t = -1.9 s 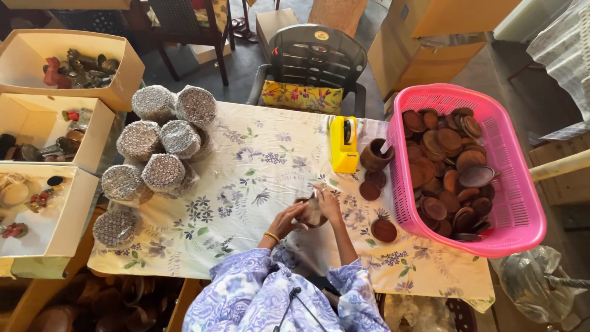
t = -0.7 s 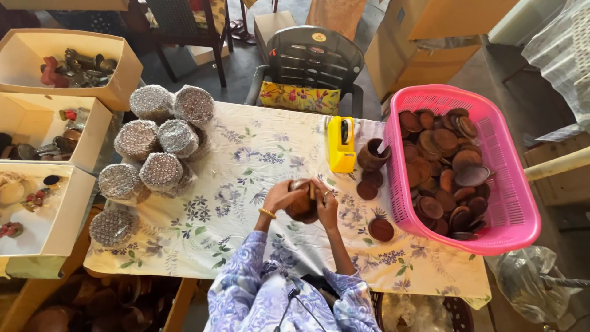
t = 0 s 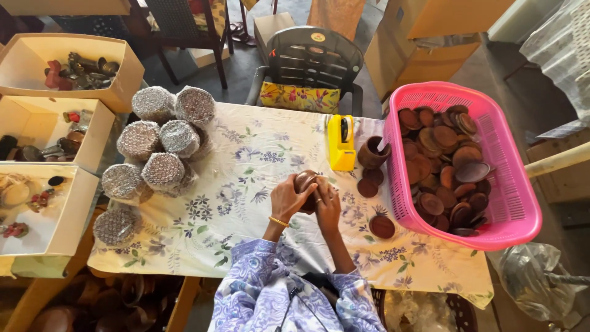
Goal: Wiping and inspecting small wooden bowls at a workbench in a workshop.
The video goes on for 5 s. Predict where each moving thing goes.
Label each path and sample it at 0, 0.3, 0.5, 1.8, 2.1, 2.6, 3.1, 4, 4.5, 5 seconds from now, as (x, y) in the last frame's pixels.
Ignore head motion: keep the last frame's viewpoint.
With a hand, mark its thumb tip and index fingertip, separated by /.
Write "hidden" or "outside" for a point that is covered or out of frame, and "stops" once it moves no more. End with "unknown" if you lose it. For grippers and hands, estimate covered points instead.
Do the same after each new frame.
dark wooden bowl: (308, 190) (302, 180) (306, 181) (304, 186) (304, 198) (301, 191) (300, 205) (306, 194) (300, 189) (311, 203)
small pale wiping cloth: (322, 185) (312, 195) (307, 200) hidden hidden hidden (314, 194) (312, 192) (311, 190) (306, 193)
left hand: (315, 185)/(298, 176) (308, 181)/(290, 168) (308, 183)/(294, 163) (310, 188)/(299, 168) (312, 194)/(302, 175) (307, 192)/(297, 172) (312, 199)/(302, 184) (314, 197)/(304, 178) (296, 184)/(288, 171) (313, 198)/(307, 181)
right hand: (317, 196)/(314, 184) (301, 208)/(297, 198) (308, 211)/(298, 201) (300, 209)/(300, 199) (308, 210)/(305, 201) (296, 212)/(296, 205) (307, 211)/(307, 206) (310, 209)/(310, 197) (316, 194)/(320, 186) (307, 201)/(309, 197)

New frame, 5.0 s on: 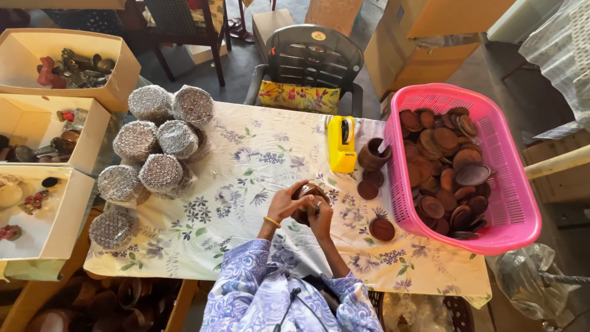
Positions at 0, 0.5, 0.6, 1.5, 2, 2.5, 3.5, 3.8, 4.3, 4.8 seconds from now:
small pale wiping cloth: (305, 192) hidden hidden hidden (313, 196) (300, 198) (313, 203) (321, 198) (303, 205) (305, 205)
left hand: (312, 197)/(306, 180) (306, 195)/(298, 175) (310, 198)/(303, 177) (310, 193)/(299, 179) (309, 188)/(304, 189) (285, 183)/(310, 188) (293, 181)/(315, 184) (303, 190)/(315, 185) (286, 180)/(310, 187) (287, 180)/(309, 187)
right hand: (307, 200)/(309, 196) (295, 212)/(297, 204) (296, 209)/(298, 202) (299, 208)/(301, 198) (308, 201)/(311, 193) (303, 204)/(303, 197) (303, 205)/(304, 197) (317, 194)/(318, 188) (304, 207)/(299, 203) (306, 210)/(302, 203)

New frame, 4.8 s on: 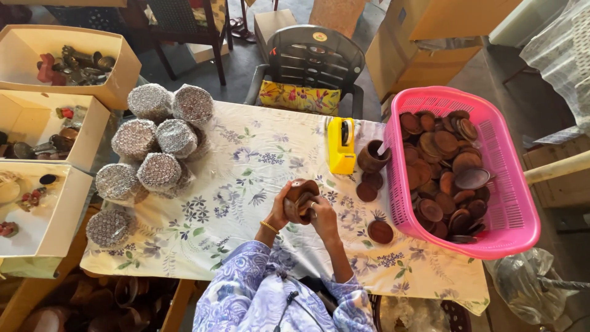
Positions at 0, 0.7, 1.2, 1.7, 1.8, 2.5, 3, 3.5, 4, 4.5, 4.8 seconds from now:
left hand: (288, 181)/(310, 189) (292, 182)/(311, 189) (296, 185)/(312, 190) stops
right hand: (306, 211)/(302, 205) (306, 208)/(304, 197) (312, 207)/(307, 195) (310, 204)/(310, 191) (310, 204)/(313, 194) (313, 203)/(311, 193) (300, 215)/(297, 205) (306, 215)/(304, 202) (309, 205)/(313, 194) (305, 208)/(305, 196) (312, 205)/(312, 192)

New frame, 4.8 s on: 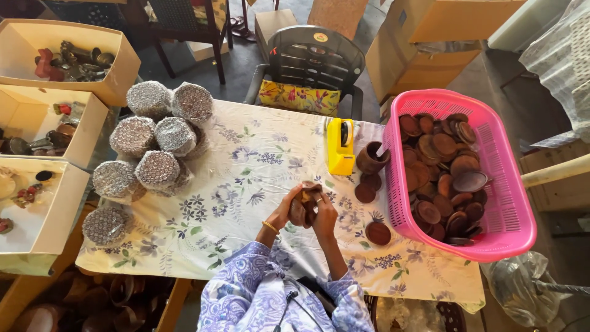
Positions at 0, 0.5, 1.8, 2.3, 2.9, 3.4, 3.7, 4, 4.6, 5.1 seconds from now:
small pale wiping cloth: (307, 196) (306, 198) (318, 202) (308, 198) (305, 203) (313, 193) (303, 199) (304, 200) (309, 213) (310, 200)
left hand: (297, 184)/(312, 195) (300, 186)/(310, 184) (309, 188)/(313, 181) (301, 186)/(317, 191) (305, 189)/(312, 186) (289, 181)/(308, 183) (298, 184)/(314, 189) (300, 186)/(316, 196) (296, 182)/(306, 182) (296, 181)/(312, 185)
right hand: (311, 204)/(311, 192) (305, 203)/(305, 195) (313, 203)/(313, 196) (314, 206)/(312, 196) (305, 209)/(301, 207) (315, 199)/(319, 190) (305, 205)/(304, 196) (310, 204)/(311, 196) (306, 214)/(303, 206) (316, 200)/(314, 192)

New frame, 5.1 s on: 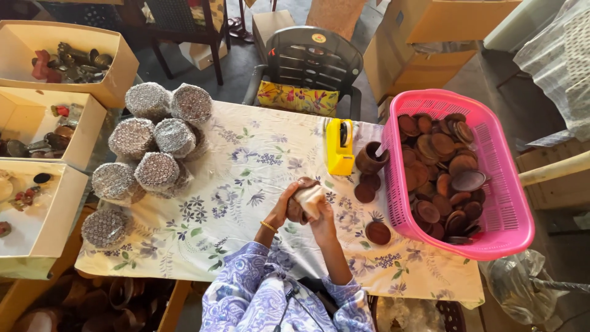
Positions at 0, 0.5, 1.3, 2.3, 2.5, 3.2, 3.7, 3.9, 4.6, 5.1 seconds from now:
dark wooden bowl: (301, 202) (308, 208) (302, 206) (302, 205) (305, 207) (304, 210) (301, 206) (294, 200) (288, 192) (268, 192)
small pale wiping cloth: (310, 200) (311, 208) (308, 204) (313, 218) (308, 202) (306, 200) (305, 205) (310, 208) (292, 209) (276, 208)
left hand: (296, 182)/(312, 185) (303, 186)/(319, 194) (303, 187)/(314, 188) (297, 186)/(313, 193) (301, 186)/(318, 196) (302, 188)/(317, 193) (301, 188)/(309, 186) (293, 183)/(308, 186) (279, 179)/(287, 175) (253, 177)/(273, 176)
right hand: (316, 200)/(314, 193) (312, 207)/(311, 198) (305, 211)/(307, 204) (304, 218)/(301, 210) (312, 211)/(311, 203) (311, 208)/(310, 197) (306, 214)/(302, 204) (314, 209)/(312, 199) (290, 210)/(290, 205) (280, 215)/(279, 200)

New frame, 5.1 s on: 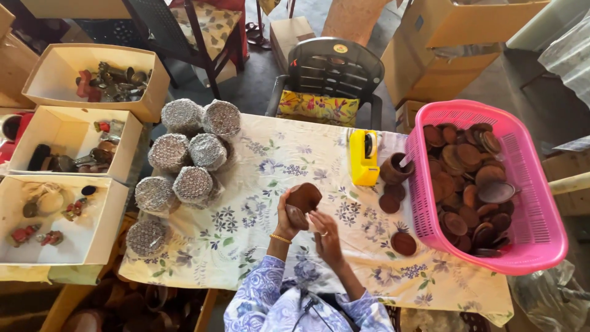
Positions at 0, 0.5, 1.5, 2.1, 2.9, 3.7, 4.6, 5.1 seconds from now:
dark wooden bowl: (301, 205) (305, 211) (302, 212) (342, 225) (327, 219) (327, 222) (327, 222) (331, 254)
small pale wiping cloth: (312, 221) (310, 209) (312, 219) (346, 217) (350, 235) (342, 237) (343, 242) (336, 232)
left hand: (287, 190)/(306, 189) (300, 197)/(302, 190) (290, 195)/(305, 195) (332, 209)/(341, 202) (312, 206)/(329, 210) (316, 206)/(327, 211) (316, 203)/(327, 203) (342, 239)/(337, 227)
right hand: (315, 228)/(314, 213) (315, 217)/(312, 206) (316, 226)/(316, 213) (351, 227)/(350, 214) (348, 237)/(346, 227) (342, 235)/(339, 231) (339, 241)/(339, 233) (344, 227)/(337, 235)

